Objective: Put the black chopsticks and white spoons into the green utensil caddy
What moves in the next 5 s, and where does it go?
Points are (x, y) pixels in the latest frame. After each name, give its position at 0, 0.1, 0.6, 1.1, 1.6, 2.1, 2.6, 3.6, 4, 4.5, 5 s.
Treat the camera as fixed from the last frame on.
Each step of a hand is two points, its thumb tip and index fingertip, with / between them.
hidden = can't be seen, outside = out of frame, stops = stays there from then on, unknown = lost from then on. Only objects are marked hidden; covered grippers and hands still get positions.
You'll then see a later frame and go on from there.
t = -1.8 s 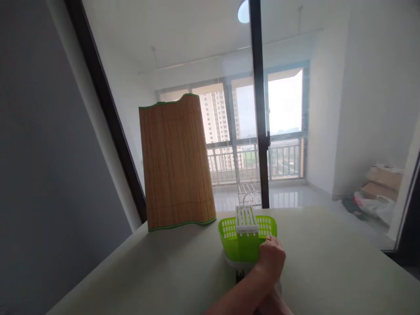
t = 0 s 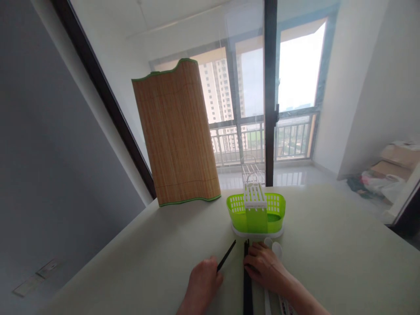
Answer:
pair of black chopsticks: (220, 264) (219, 257) (222, 249) (241, 245) (215, 195) (241, 193) stops
pair of black chopsticks: (246, 282) (246, 282) (246, 282) (246, 282) (246, 282) (246, 282) (246, 282) (218, 270) (210, 274) (213, 246) (214, 191)
left hand: (213, 271)/(218, 271) (214, 262)/(219, 260) (226, 244)/(227, 242) (246, 250)/(246, 248) (219, 197)/(219, 195) (243, 190)/(242, 192) (239, 195)/(240, 190) (214, 280)/(218, 276) (205, 273)/(215, 273) (215, 244)/(218, 246) (218, 194)/(219, 193)
right hand: (247, 266)/(246, 268) (247, 266)/(245, 267) (246, 268)/(239, 254) (238, 268)/(237, 272) (244, 268)/(238, 263) (246, 261)/(246, 264) (246, 262)/(247, 267) (248, 265)/(249, 267) (247, 265)/(248, 267) stops

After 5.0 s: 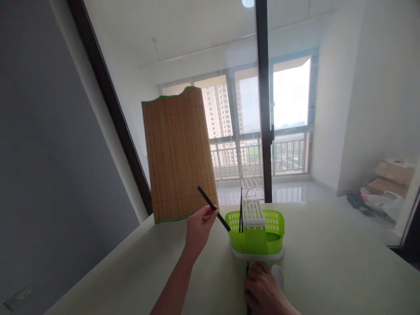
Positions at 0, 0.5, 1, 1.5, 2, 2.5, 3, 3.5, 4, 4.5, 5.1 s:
pair of black chopsticks: (214, 209) (238, 212) (240, 214) (242, 213) (242, 213) (242, 213) (242, 213) (242, 213) (242, 213) (242, 213) hidden
pair of black chopsticks: (248, 293) hidden hidden hidden (249, 307) (221, 297) (232, 272) (237, 274) (240, 277) (217, 199) (239, 213)
left hand: (217, 211)/(218, 210) (237, 216)/(238, 214) (241, 218)/(240, 212) (237, 213)/(236, 205) (247, 309)/(242, 300) (214, 300)/(223, 299) (236, 270)/(238, 269) (241, 277)/(241, 275) (245, 283)/(245, 285) (223, 205)/(223, 203) (240, 216)/(241, 212)
right hand: (247, 294)/(247, 293) (243, 290)/(247, 290) (241, 288)/(247, 288) (248, 288)/(248, 290) (249, 284)/(245, 288) (250, 282)/(247, 290) (241, 302)/(234, 279) (241, 302)/(235, 301) (240, 304)/(237, 305) (243, 293)/(238, 286) (246, 292)/(242, 289)

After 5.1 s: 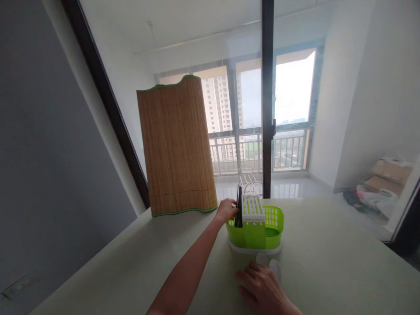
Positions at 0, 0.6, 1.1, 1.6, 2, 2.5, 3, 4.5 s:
white spoon: (262, 265) (262, 281) (262, 290) (230, 269) (222, 230) (230, 209) (232, 212) (232, 212)
white spoon: hidden hidden (271, 308) (271, 308) (271, 308) (271, 308) (271, 308) (228, 204)
left hand: (238, 211)/(239, 208) (232, 233)/(234, 232) (257, 278)/(257, 281) (224, 255)/(226, 255) (213, 221)/(213, 220) (227, 197)/(226, 198) (225, 208)/(224, 202) (222, 195)/(221, 196)
right hand: (242, 286)/(239, 283) (250, 269)/(250, 278) (258, 253)/(259, 261) (254, 259)/(252, 265) (252, 262)/(249, 268) (252, 263)/(249, 269) (255, 258)/(254, 265) (261, 254)/(259, 260)

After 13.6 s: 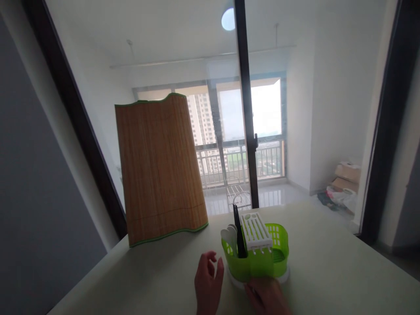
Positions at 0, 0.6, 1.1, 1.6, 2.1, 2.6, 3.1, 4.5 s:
bunch of white spoons: (231, 240) (234, 234) (231, 231) outside outside outside stops
bunch of black chopsticks: (239, 233) (239, 233) (239, 233) (239, 233) (239, 233) (239, 233) (239, 233) (184, 206)
left hand: (219, 259)/(218, 260) (238, 230)/(232, 227) (222, 211)/(218, 209) (143, 297)/(147, 289) outside/(131, 313) (135, 296)/(129, 281) (235, 215)/(227, 211) (192, 191)/(193, 210)
right hand: (250, 287)/(250, 296) (246, 291)/(245, 296) (246, 295)/(246, 304) (243, 299)/(245, 312) (243, 299)/(244, 311) (241, 300)/(243, 312) (242, 302)/(242, 310) (242, 305)/outside

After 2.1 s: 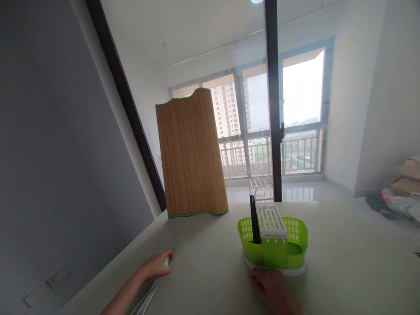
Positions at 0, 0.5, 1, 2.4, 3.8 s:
bunch of black chopsticks: (255, 220) (255, 220) (255, 220) (205, 189) (138, 277)
left hand: (164, 270)/(170, 262) (172, 251)/(168, 240) (252, 204)/(245, 200) (210, 177)/(212, 193) (149, 263)/(142, 266)

